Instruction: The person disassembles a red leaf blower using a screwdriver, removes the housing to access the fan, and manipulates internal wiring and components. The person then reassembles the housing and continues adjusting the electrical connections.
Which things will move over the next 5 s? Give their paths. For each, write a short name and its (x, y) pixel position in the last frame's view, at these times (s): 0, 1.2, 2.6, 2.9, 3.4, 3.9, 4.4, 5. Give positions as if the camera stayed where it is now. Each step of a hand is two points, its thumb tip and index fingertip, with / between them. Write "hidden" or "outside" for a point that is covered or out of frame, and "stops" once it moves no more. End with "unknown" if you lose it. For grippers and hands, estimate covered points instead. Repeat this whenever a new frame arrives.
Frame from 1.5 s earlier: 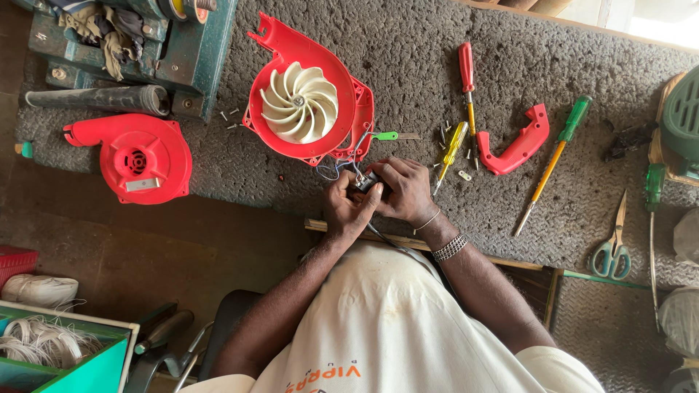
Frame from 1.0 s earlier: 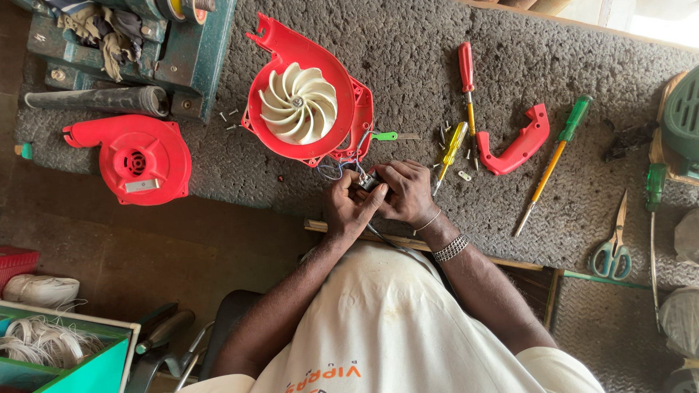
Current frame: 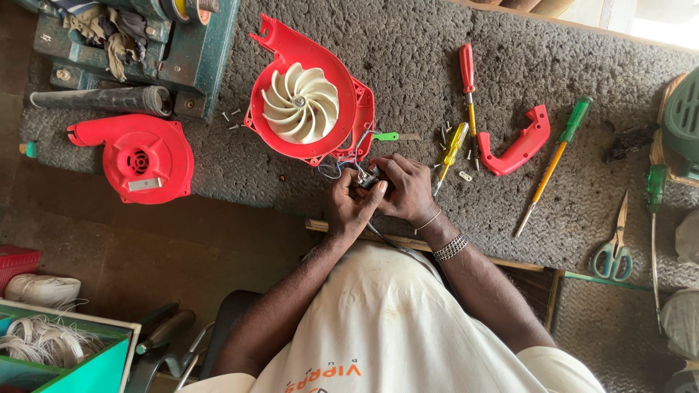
left hand: (384, 186)/(366, 189) (301, 171)/(241, 142) (338, 186)/(326, 148) (143, 174)/(106, 148) (238, 174)/(220, 158) (276, 175)/(256, 156) (207, 167)/(186, 149) (274, 182)/(259, 163)

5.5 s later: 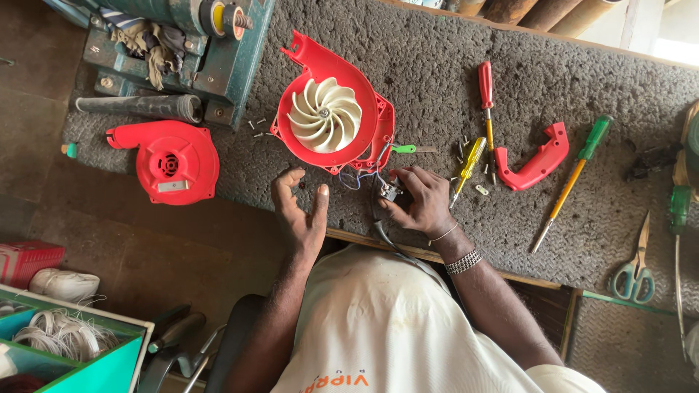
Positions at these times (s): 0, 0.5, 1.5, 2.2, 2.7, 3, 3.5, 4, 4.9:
small black trigger switch: (389, 191) (387, 190) (389, 185) (387, 179) (387, 177) (390, 177) (400, 182) (394, 182) (383, 183)
black power cord with plug: (407, 259) (407, 259) (407, 259) (407, 259) (407, 259) (407, 259) (407, 259) outside (601, 279)
left hand: (326, 189)/(303, 172) (334, 198)/(318, 189) (389, 192)/(392, 194) (388, 190)/(389, 195) (382, 189)/(385, 190) (383, 189)/(385, 192) (391, 186)/(387, 187) unknown
right hand: (384, 202)/(394, 176) (382, 202)/(394, 177) (386, 198)/(396, 168) (385, 195)/(396, 164) (430, 198)/(480, 159) (512, 214)/(569, 193) outside outside (639, 218)/(669, 206)

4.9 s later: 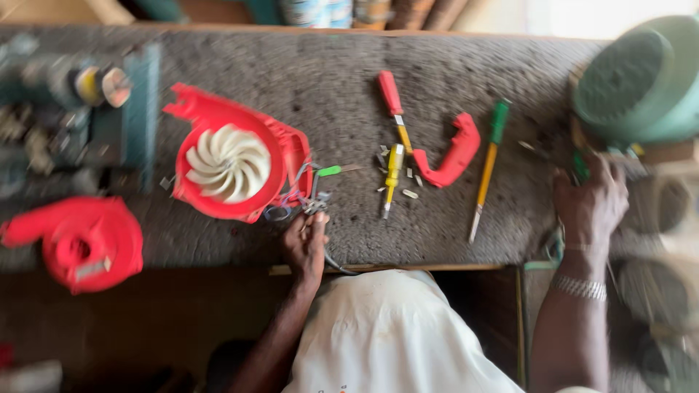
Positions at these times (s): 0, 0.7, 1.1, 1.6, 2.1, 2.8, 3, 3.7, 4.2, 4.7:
small black trigger switch: (316, 204) (317, 213) (318, 217) (287, 236) (287, 214) (303, 187) stops
black power cord with plug: (546, 235) (564, 209) stops
thin grey lead wires: (304, 170) (304, 170) (320, 170) (306, 181) (316, 178) (332, 184) stops
left hand: (319, 214)/(323, 213) (305, 227)/(314, 219) (308, 229)/(316, 228) (268, 248)/(289, 232) (316, 214)/(310, 191) (346, 199)/(347, 200) (348, 201)/(347, 200) (348, 199)/(348, 205) stops
right hand: (562, 172)/(583, 155) (369, 202)/(363, 170) (343, 177)/(337, 148) (328, 187)/(323, 175) (343, 205)/(346, 203) (371, 183)/(364, 195) (364, 180)/(366, 205) (359, 192)/(359, 198) (369, 193)/(364, 185) (365, 185)/(362, 191)

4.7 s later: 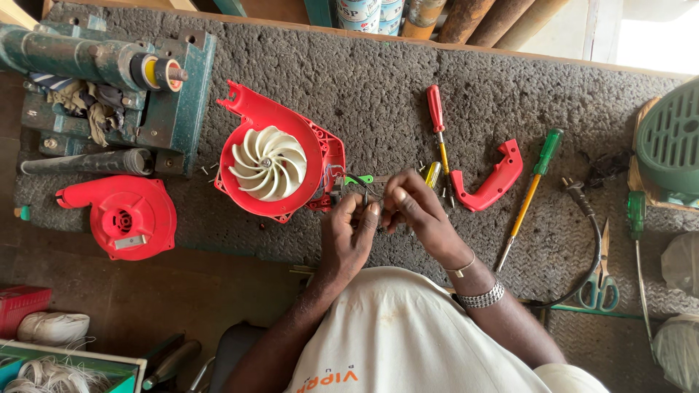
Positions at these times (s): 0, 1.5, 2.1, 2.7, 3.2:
black power cord with plug: (597, 251) (597, 251) (605, 256) (531, 235) (457, 215)
thin grey lead wires: (364, 187) (366, 173) (382, 157) (382, 157) hidden
left hand: (375, 204)/(373, 210) (387, 206)/(377, 195) (388, 226)/(380, 183) (391, 259)/(403, 235) (416, 241)/(423, 218)
right hand: (396, 194)/(392, 199) (377, 161)/(377, 167) (532, 168)/(556, 150) (541, 248)/(531, 260) (461, 223)/(440, 217)

